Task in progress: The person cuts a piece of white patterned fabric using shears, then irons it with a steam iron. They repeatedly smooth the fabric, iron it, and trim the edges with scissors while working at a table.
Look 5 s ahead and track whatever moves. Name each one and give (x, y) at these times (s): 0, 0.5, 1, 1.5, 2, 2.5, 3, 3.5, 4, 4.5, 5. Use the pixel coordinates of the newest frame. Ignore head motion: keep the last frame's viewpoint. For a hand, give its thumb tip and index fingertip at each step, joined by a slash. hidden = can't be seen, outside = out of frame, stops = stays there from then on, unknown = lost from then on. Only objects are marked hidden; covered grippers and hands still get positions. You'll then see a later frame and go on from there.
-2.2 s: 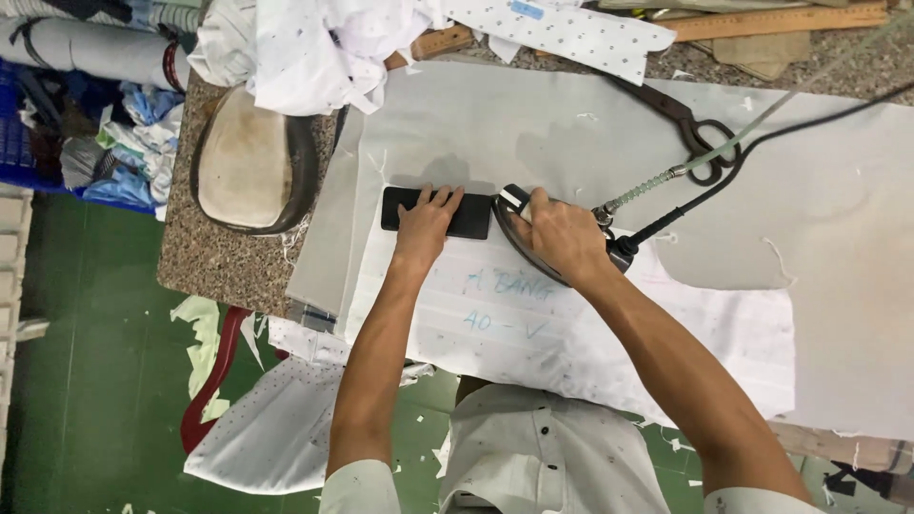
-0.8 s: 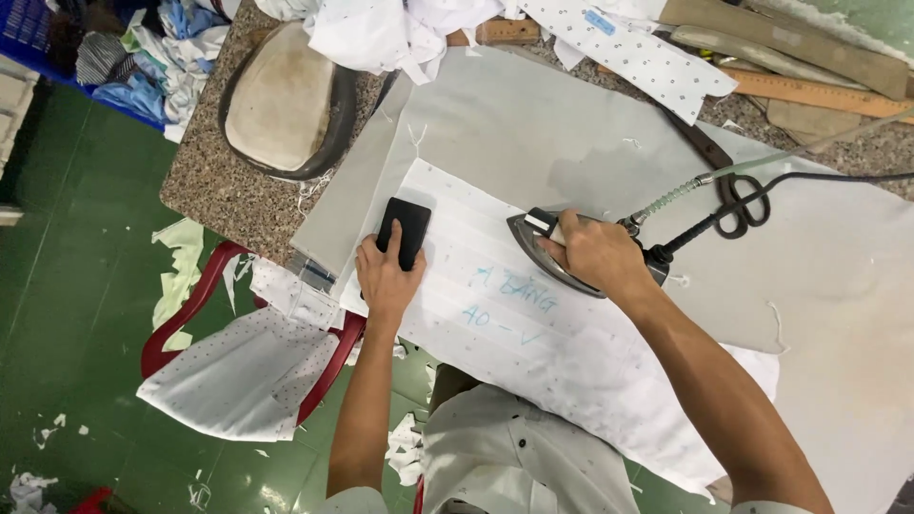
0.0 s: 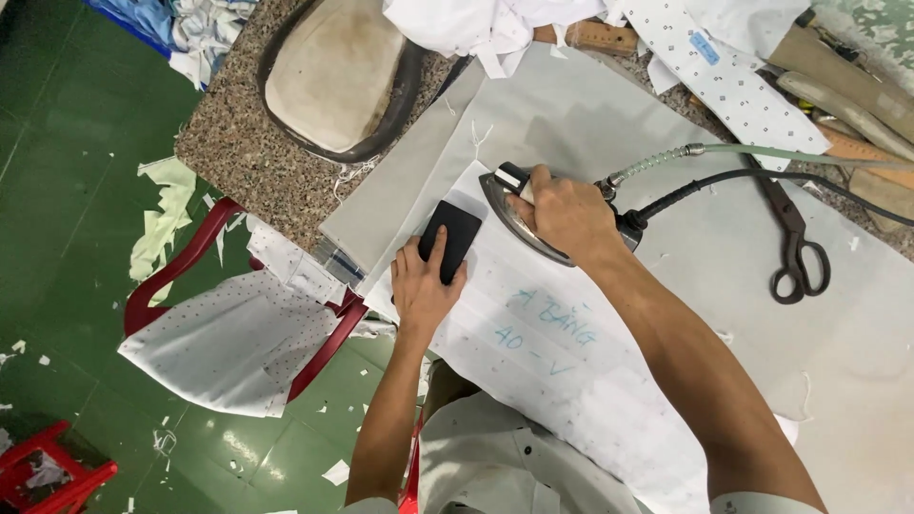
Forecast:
steam iron: (554, 217) (523, 186) (505, 172) (557, 248) (714, 383) (740, 390) (727, 377) (649, 401) (593, 457) (600, 429) (593, 432)
black rectangular block: (443, 250) (438, 248) (436, 250) (450, 256) (598, 284) (596, 293) (479, 312) (478, 323) (431, 295) stops
left hand: (462, 258)/(444, 226) (460, 258)/(440, 225) (459, 258)/(437, 225) (470, 265)/(458, 229) (592, 307)/(632, 283) (601, 311)/(622, 279) (496, 304)/(478, 279) (495, 317)/(474, 293) (452, 296)/(443, 265) stops
right hand: (515, 203)/(543, 192) (480, 172)/(514, 163) (461, 156)/(494, 147) (527, 209)/(556, 218) (696, 339)/(716, 355) (727, 356)/(767, 343) (737, 414)/(765, 367) (629, 384)/(649, 356) (594, 421)/(613, 432) (609, 392)/(623, 411) (604, 399)/(620, 417)

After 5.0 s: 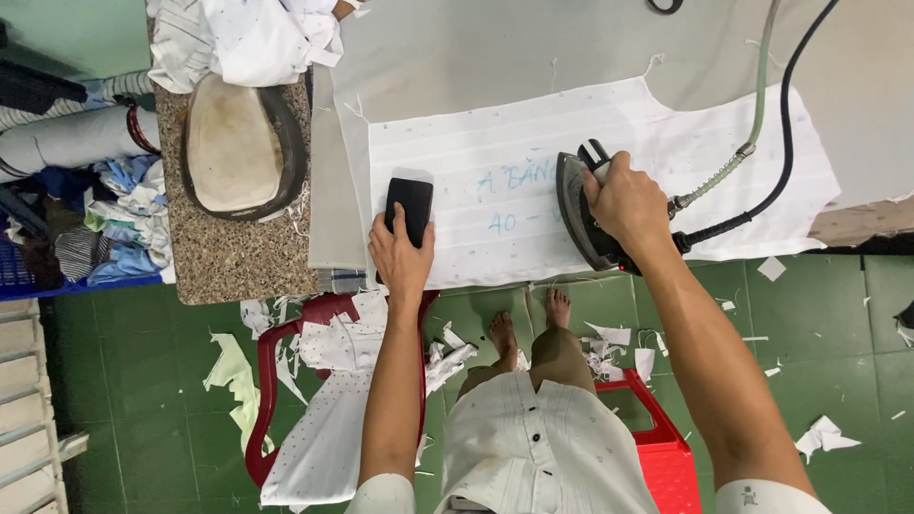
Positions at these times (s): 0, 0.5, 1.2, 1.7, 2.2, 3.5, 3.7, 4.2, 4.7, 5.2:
steam iron: (607, 211) (607, 211) (711, 154) (683, 135) (673, 96) (631, 88) (632, 88) (561, 98) (467, 104) (415, 108)
black rectangular block: (406, 228) (408, 229) (426, 210) (475, 198) (649, 179) (652, 152) (648, 167) (486, 194) (460, 192) (451, 193)
left hand: (428, 223)/(398, 203) (432, 224)/(399, 202) (454, 211)/(426, 189) (500, 215)/(488, 176) (674, 202)/(685, 160) (618, 168)/(594, 128) (668, 208)/(675, 161) (511, 211)/(494, 174) (490, 201)/(466, 172) (486, 201)/(460, 170)
right hand: (587, 177)/(616, 182) (585, 179)/(613, 183) (696, 150)/(706, 122) (668, 107)/(689, 93) (652, 60)/(677, 49) (605, 67)/(619, 46) (606, 71)/(617, 46) (529, 88)/(537, 65) (416, 104)/(432, 81) (360, 111)/(373, 88)

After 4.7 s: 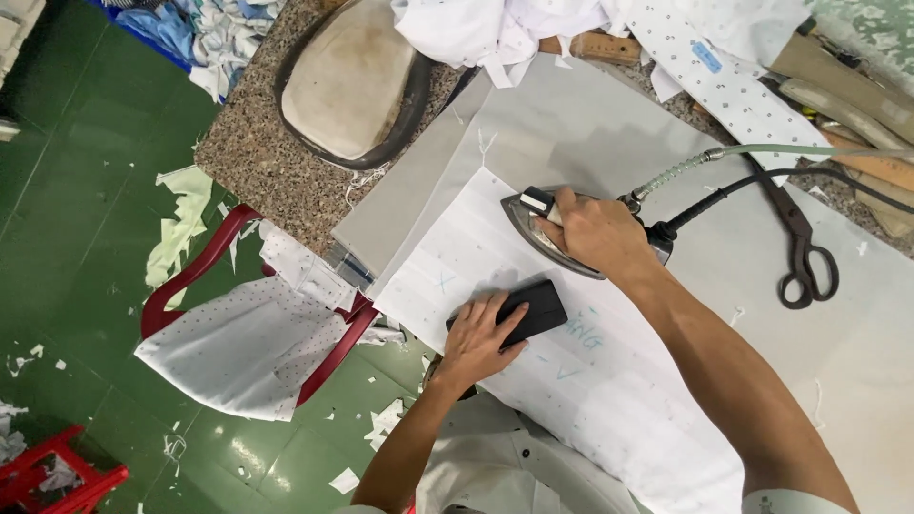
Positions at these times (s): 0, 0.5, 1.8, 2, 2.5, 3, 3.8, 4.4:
steam iron: (577, 234) (534, 197) (702, 384) (720, 384) (750, 400) (865, 356) stops
black rectangular block: (508, 318) (501, 314) (612, 295) (617, 295) (604, 299) (603, 300) (542, 242) (439, 233)
large dark tailor's shears: (794, 226) (794, 226) (794, 226) (794, 226) (794, 226) (794, 226) (759, 256) (594, 219)
left hand: (524, 339)/(527, 304) (521, 337)/(524, 300) (603, 319)/(634, 299) (612, 321)/(641, 299) (596, 320)/(626, 293) (596, 321)/(624, 292) (551, 267)/(553, 227) (456, 239)/(434, 213)
right hand: (540, 224)/(569, 213) (489, 184)/(517, 170) (726, 367)/(747, 381) (744, 367)/(766, 378) (783, 381)/(806, 396) (842, 391)/outside (726, 305)/(768, 283) (592, 248)/(604, 230)

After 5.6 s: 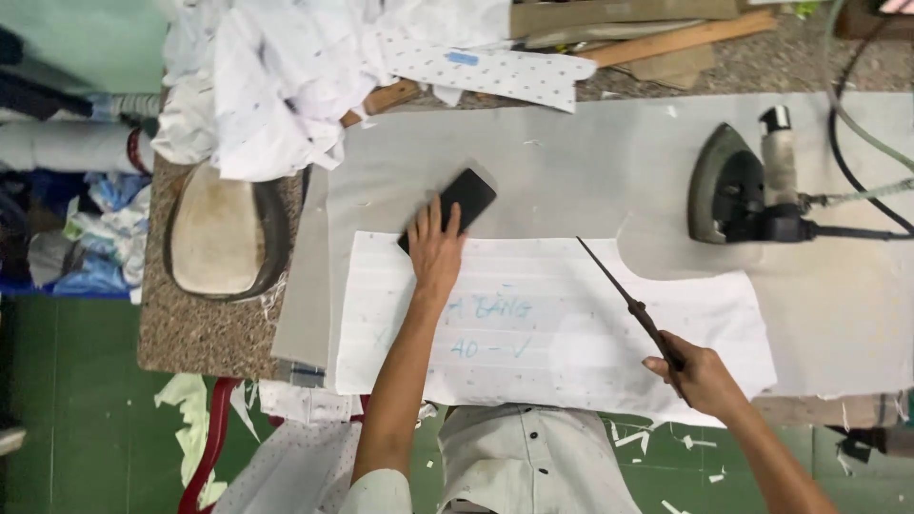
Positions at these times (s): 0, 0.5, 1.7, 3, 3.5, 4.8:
black rectangular block: (447, 211) (438, 181) stops
large dark tailor's shears: (646, 320) (683, 314) (629, 339) (599, 304) (602, 287) (562, 172)
white patterned fabric piece with blue writing: (557, 323) (557, 323) (433, 325) (393, 320) stops
left hand: (461, 234)/(456, 205) (501, 281)/(471, 250) (493, 312)/(466, 279) (493, 271)/(453, 245) (515, 286)/(481, 256) (465, 209)/(440, 174)
right hand: (644, 362)/(657, 341) (689, 345)/(690, 359) (635, 369)/(640, 369) (600, 343)/(612, 337) (599, 330)/(619, 313) (748, 164)/(777, 165)

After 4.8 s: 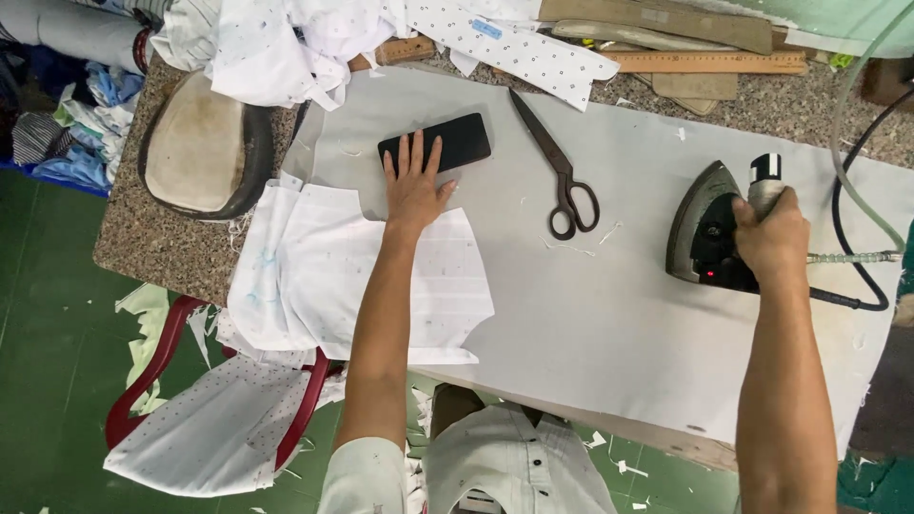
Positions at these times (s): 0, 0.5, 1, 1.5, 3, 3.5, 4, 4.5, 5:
steam iron: (725, 231) (655, 340) (487, 298) (424, 228) (542, 314) (574, 335) (566, 312) (421, 301) (522, 295)
black rectangular block: (434, 147) (465, 265) (350, 240) (348, 234) (439, 219) (414, 228) (328, 236) stops
left hand: (454, 180)/(437, 138) (473, 290)/(470, 247) (369, 250)/(344, 222) (347, 240)/(342, 217) (442, 245)/(452, 215) (424, 249)/(422, 217) (346, 248)/(328, 223) (323, 292)/(294, 270) (342, 254)/(305, 232)
right hand: (741, 199)/(769, 207) (658, 319)/(669, 321) (466, 291)/(487, 260) (380, 207)/(410, 207) (519, 293)/(549, 300) (555, 315)/(588, 317) (548, 292)/(582, 289) (377, 314)/(396, 288) (492, 276)/(525, 279)

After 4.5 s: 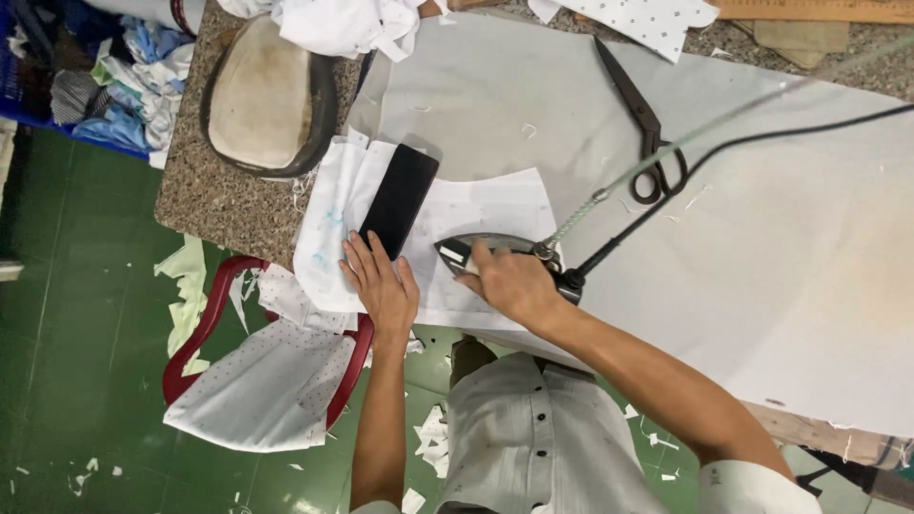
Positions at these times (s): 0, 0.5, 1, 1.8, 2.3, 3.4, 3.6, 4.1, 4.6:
steam iron: (500, 267) (606, 264) (737, 288) (746, 272) stops
black rectangular block: (397, 203) (397, 200) (501, 225) (497, 112) stops
white patterned fabric piece with blue writing: (424, 246) (424, 246) (424, 246) (424, 246) (417, 248) (418, 248) (419, 230) (417, 225) (412, 222)
left hand: (399, 256)/(371, 232) (414, 217)/(379, 193) (501, 254)/(500, 218) (415, 245)/(384, 222) (463, 234)/(436, 200) (432, 203)/(403, 179) (420, 165)/(415, 134) (468, 261)/(432, 228) (493, 241)/(474, 203)
right hand: (464, 279)/(481, 252) (587, 242)/(618, 247) (757, 246)/(789, 255) (653, 210)/(660, 168) (634, 219)/(647, 166) (530, 302)/(536, 289) (498, 299)/(505, 302) (481, 221)/(479, 195) (514, 271)/(514, 237)

